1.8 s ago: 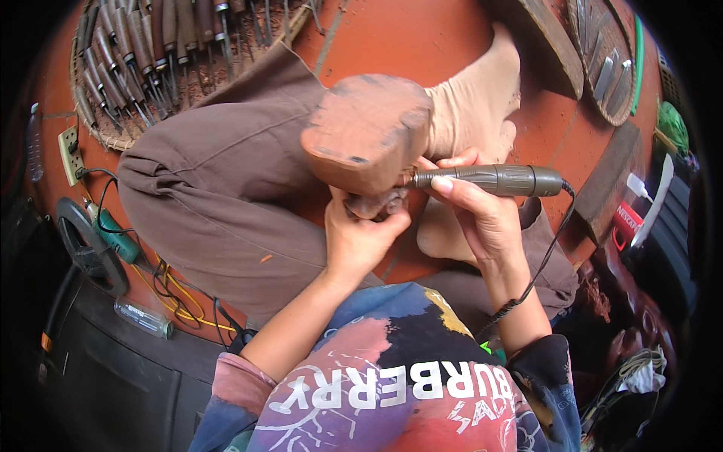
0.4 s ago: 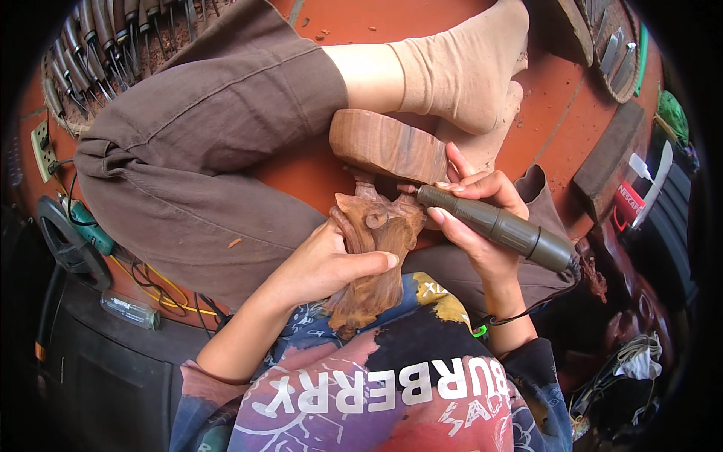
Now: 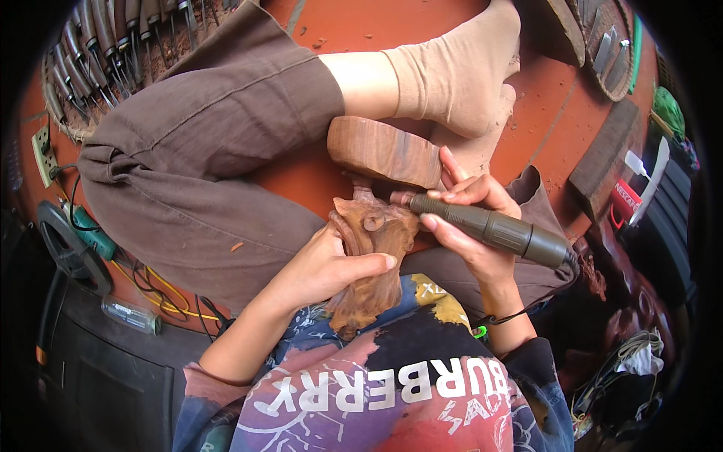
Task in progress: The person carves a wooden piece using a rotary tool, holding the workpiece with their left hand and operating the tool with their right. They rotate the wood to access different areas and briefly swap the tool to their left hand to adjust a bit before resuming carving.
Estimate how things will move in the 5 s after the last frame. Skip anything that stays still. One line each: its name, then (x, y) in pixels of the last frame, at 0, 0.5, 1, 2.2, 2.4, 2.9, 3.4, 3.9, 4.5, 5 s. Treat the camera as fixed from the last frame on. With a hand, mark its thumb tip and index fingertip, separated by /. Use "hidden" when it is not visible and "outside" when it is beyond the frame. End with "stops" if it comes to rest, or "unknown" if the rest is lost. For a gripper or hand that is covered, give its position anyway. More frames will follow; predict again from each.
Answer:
carved wooden statue: (377, 223) (373, 223) (355, 220) (389, 205) (390, 204) (378, 209) (375, 208) (383, 196) stops
dark green corded rotary tool: (488, 227) (490, 222) (515, 223) (479, 297) (476, 293) (483, 262) (478, 267) (487, 251) (467, 281) (494, 258)
left hand: (392, 260)/(397, 225) (369, 280)/(341, 219) (348, 343)/(292, 280) (403, 275)/(372, 210) (403, 273)/(373, 211) (396, 277)/(367, 214) (397, 274)/(368, 210) (400, 269)/(369, 204) (399, 264)/(368, 201) (404, 268)/(374, 198)
right hand: (428, 210)/(451, 207) (431, 219)/(457, 209) (476, 215)/(498, 204) (435, 243)/(458, 241) (432, 240)/(454, 235) (432, 237)/(457, 226) (424, 236)/(450, 225) (441, 215)/(457, 207) (425, 228)/(449, 222) (431, 217)/(450, 207)

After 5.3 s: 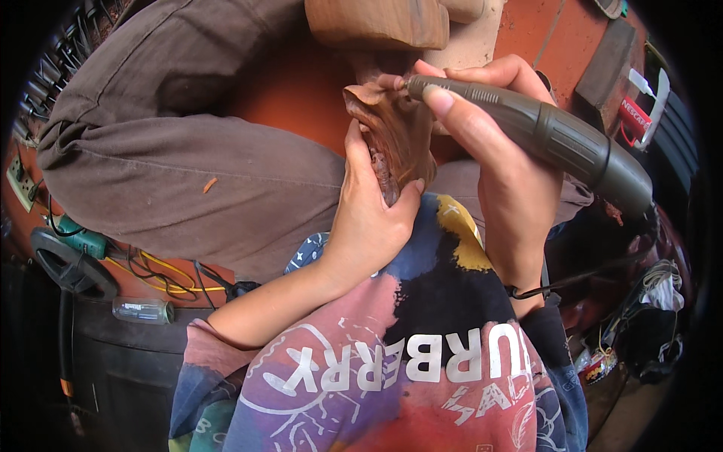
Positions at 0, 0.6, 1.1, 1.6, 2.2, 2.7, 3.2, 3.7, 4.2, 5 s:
carved wooden statue: (385, 97) (395, 107) (398, 111) (396, 115) (380, 110) (369, 106) (377, 106) (388, 107) (390, 114) (382, 109)
dark green corded rotary tool: (533, 128) (539, 101) (535, 70) (541, 86) (547, 108) (534, 119) (537, 127) (580, 183) (565, 186) (555, 148)
left hand: (415, 183)/(366, 113) (414, 190)/(344, 109) (414, 196)/(346, 111) (414, 196)/(348, 111) (402, 193)/(345, 120) (398, 188)/(350, 115) (408, 186)/(349, 110) (417, 169)/(347, 110) (409, 154)/(361, 100) (404, 157)/(339, 96)
right hand: (444, 94)/(463, 85) (477, 84)/(488, 77) (465, 82)/(484, 65) (466, 93)/(484, 83) (482, 85)/(487, 86) (457, 91)/(471, 93) (469, 97)/(483, 90) (562, 152)/(565, 145) (550, 165)/(552, 154) (511, 127)/(531, 114)

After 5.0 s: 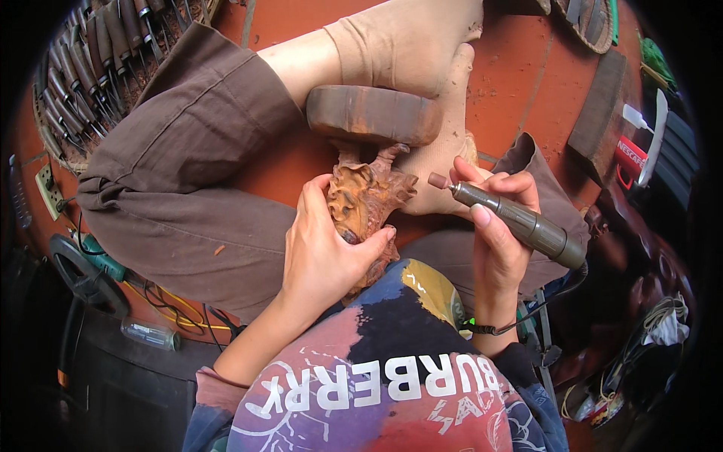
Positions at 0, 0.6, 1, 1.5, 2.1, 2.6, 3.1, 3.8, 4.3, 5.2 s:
carved wooden statue: (367, 190) (365, 212) (352, 207) (317, 207) (323, 222) (345, 229) (348, 226) (344, 225) (312, 223) (285, 135)
dark green corded rotary tool: (517, 220) (526, 212) (532, 211) (487, 189) (471, 189) (456, 239) (445, 233) (444, 237) (488, 218) (537, 210)
left hand: (385, 232)/(331, 178) (384, 233)/(361, 204) (367, 238)/(320, 189) (341, 281)/(271, 185) (324, 312)/(322, 255) (357, 310)/(367, 285) (354, 304)/(320, 247) (353, 300)/(318, 245) (326, 323)/(273, 226) (144, 21)/(189, 20)
right hand: (473, 206)/(496, 190) (508, 210)/(514, 182) (516, 209)/(521, 183) (467, 193)/(471, 160) (441, 199)/(460, 163) (417, 237)/(444, 214) (408, 236)/(435, 213) (394, 232)/(422, 215) (469, 214)/(486, 196) (529, 230)/(528, 186)

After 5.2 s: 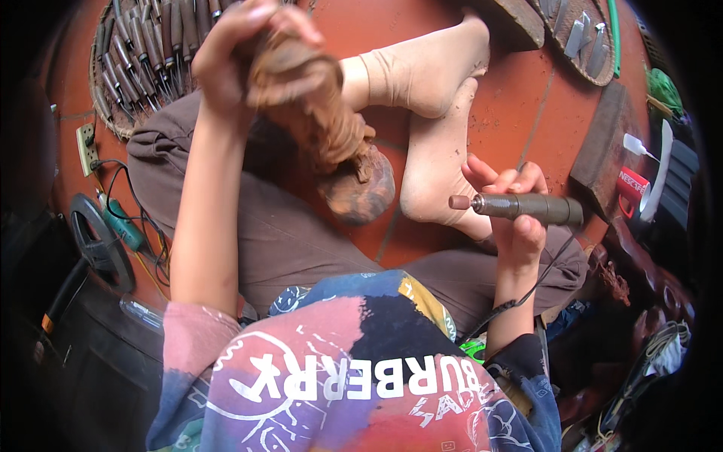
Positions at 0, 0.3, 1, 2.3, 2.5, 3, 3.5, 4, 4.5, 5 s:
carved wooden statue: (325, 124) (333, 127) (354, 136) (365, 151) (365, 152) (375, 156) (368, 157) (374, 151) (375, 139) (375, 137)
dark green corded rotary tool: (524, 208) (461, 175) (448, 174) (459, 171) (471, 164) (467, 155) (466, 165) (460, 174) (454, 167) (459, 167)
left hand: (243, 17)/(273, 27) outside/(320, 11) outside/(363, 15) (375, 4)/(381, 18) (397, 3)/(399, 13) outside/(404, 7) outside/(401, 4) outside/(403, 1) (401, 0)/(401, 3) (400, 6)/(399, 15)
right hand: (516, 224)/(516, 190) (444, 186)/(446, 167) (423, 174)/(432, 164) (435, 165)/(428, 157) (449, 162)/(446, 154) (433, 151)/(431, 141) (413, 158)/(422, 145) (409, 166)/(416, 153) (411, 165)/(421, 157) (417, 163)/(426, 151)

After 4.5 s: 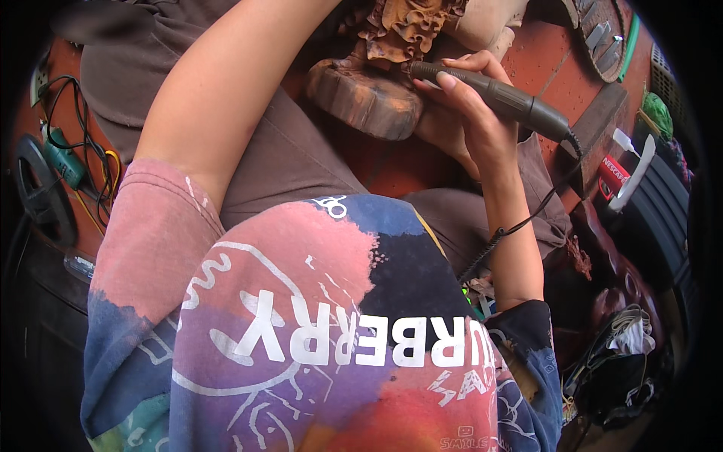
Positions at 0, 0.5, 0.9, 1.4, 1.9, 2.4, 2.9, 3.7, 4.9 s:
carved wooden statue: (384, 54) (388, 50) (387, 45) (388, 47) (390, 46) (393, 47) (380, 34) (396, 49) (324, 17)
dark green corded rotary tool: (490, 95) (494, 96) (494, 89) (490, 89) (499, 86) (500, 81) (493, 87) (488, 162) (427, 124)
left hand: outside outside outside outside outside outside outside (265, 31)/outside outside
right hand: (443, 81)/(453, 76) (450, 80)/(458, 72) (456, 76)/(462, 72) (450, 76)/(458, 75) (448, 77)/(458, 74) (456, 75)/(464, 72) (457, 76)/(459, 71) (461, 134)/(492, 122) (396, 87)/(424, 76)

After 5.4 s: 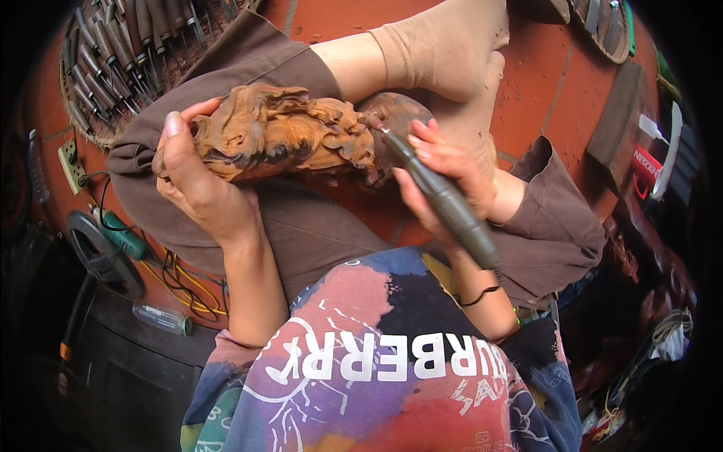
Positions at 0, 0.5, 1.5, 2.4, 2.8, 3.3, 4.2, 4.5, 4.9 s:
carved wooden statue: (291, 136) (296, 155) (304, 133) (363, 118) (363, 116) (358, 118) (335, 146) (305, 212) (331, 237)
dark green corded rotary tool: (441, 197) (494, 134) (508, 120) (474, 83) (474, 82) (479, 101) (527, 203) (494, 224) (465, 263)
left hand: (164, 122)/(212, 100) (190, 162)/(221, 117) (201, 99)/(240, 69) outside outside outside (194, 110)/(258, 81) (158, 260)/(183, 222) (261, 335)/(261, 282)
right hand: (402, 168)/(421, 156) (452, 144)/(465, 127) (475, 127)/(482, 110) (438, 106)/(439, 88) (441, 104)/(447, 92) (452, 110)/(453, 100) (483, 198)/(506, 181) (454, 233)/(473, 205) (421, 246)/(444, 223)

